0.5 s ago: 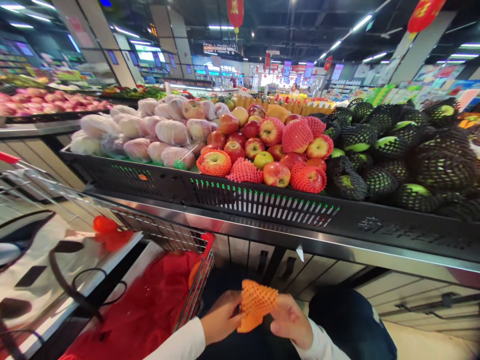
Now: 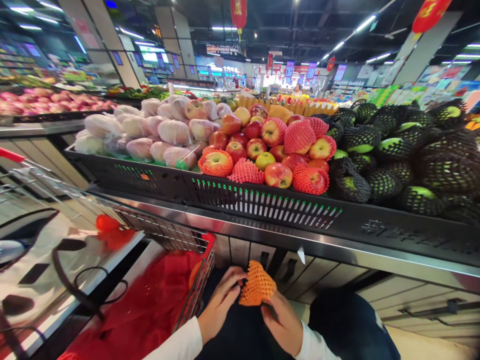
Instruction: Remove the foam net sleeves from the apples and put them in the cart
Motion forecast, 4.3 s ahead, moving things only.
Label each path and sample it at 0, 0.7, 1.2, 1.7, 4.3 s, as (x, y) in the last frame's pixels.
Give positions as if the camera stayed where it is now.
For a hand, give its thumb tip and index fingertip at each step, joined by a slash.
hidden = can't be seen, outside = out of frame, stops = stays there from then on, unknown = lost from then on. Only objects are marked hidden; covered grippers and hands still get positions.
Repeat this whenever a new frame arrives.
orange foam net sleeve: (257, 285) (262, 291) (267, 285) (256, 285) (282, 175)
left hand: (239, 289)/(246, 281) (249, 319)/(250, 313) (250, 314)/(254, 302) (245, 284)/(246, 287) (241, 288)/(245, 284)
right hand: (264, 310)/(249, 292) (269, 283)/(260, 284) (278, 278)/(264, 274) (258, 300)/(255, 290) (273, 180)/(279, 174)

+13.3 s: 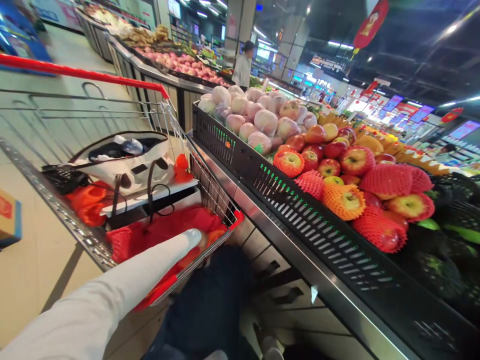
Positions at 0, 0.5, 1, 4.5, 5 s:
red foam net sleeve: hidden hidden (239, 288) (307, 309) (262, 308)
small yellow-green apple: (333, 183) (333, 183) (333, 183) (296, 273) (249, 268)

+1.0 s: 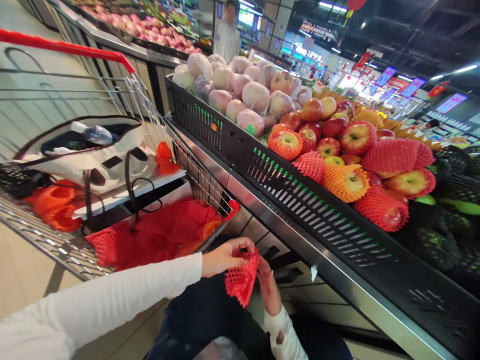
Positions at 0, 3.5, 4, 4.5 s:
red foam net sleeve: (241, 278) (313, 296) (266, 295) (258, 294)
small yellow-green apple: (334, 163) (302, 263) (250, 258) (249, 282)
left hand: (250, 266)/(251, 255) (245, 244)/(260, 268) (251, 255)/(259, 259) (250, 306)/(262, 276)
right hand: (271, 271)/(256, 258) (279, 262)/(310, 233) (254, 286)/(276, 263) (234, 296)/(255, 263)

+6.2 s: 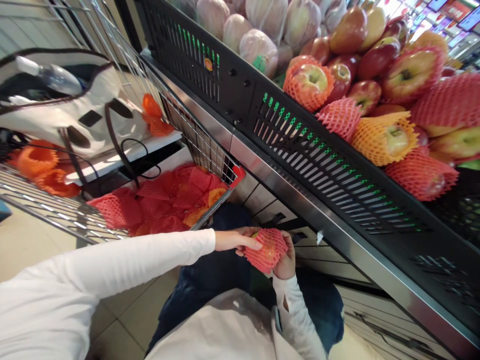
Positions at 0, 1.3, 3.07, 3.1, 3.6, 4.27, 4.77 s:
red foam net sleeve: (265, 250) (273, 244) (370, 251) (401, 248) (408, 77) (381, 97) (381, 97)
small yellow-green apple: (263, 248) (272, 244) (362, 243) (389, 239) (404, 81) (386, 95) (386, 95)
left hand: (264, 250)/(272, 243) (261, 253)/(257, 245) (218, 189)/(218, 187) (217, 190)/(217, 188) (215, 190)/(216, 190) (232, 184)/(230, 184) (231, 188)/(226, 188)
right hand: (273, 244)/(277, 237) (295, 240)/(268, 232) (356, 253)/(375, 227) (378, 251)/(407, 221) (373, 104)/(401, 60) (395, 78)/(408, 41) (358, 86)/(350, 46)

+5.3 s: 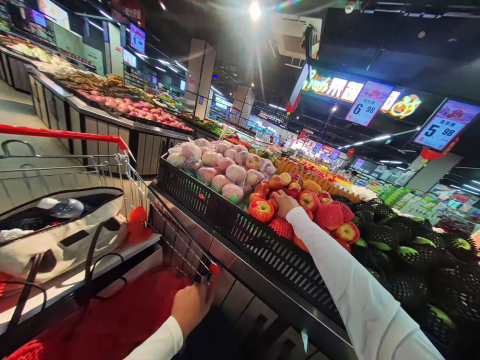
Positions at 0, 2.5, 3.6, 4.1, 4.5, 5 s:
small red apple: hidden hidden outside outside outside (251, 358)
right hand: (275, 214)/(272, 199) (264, 359)/(253, 355) (259, 353)/(260, 353) outside/(248, 344) outside/(264, 355) outside

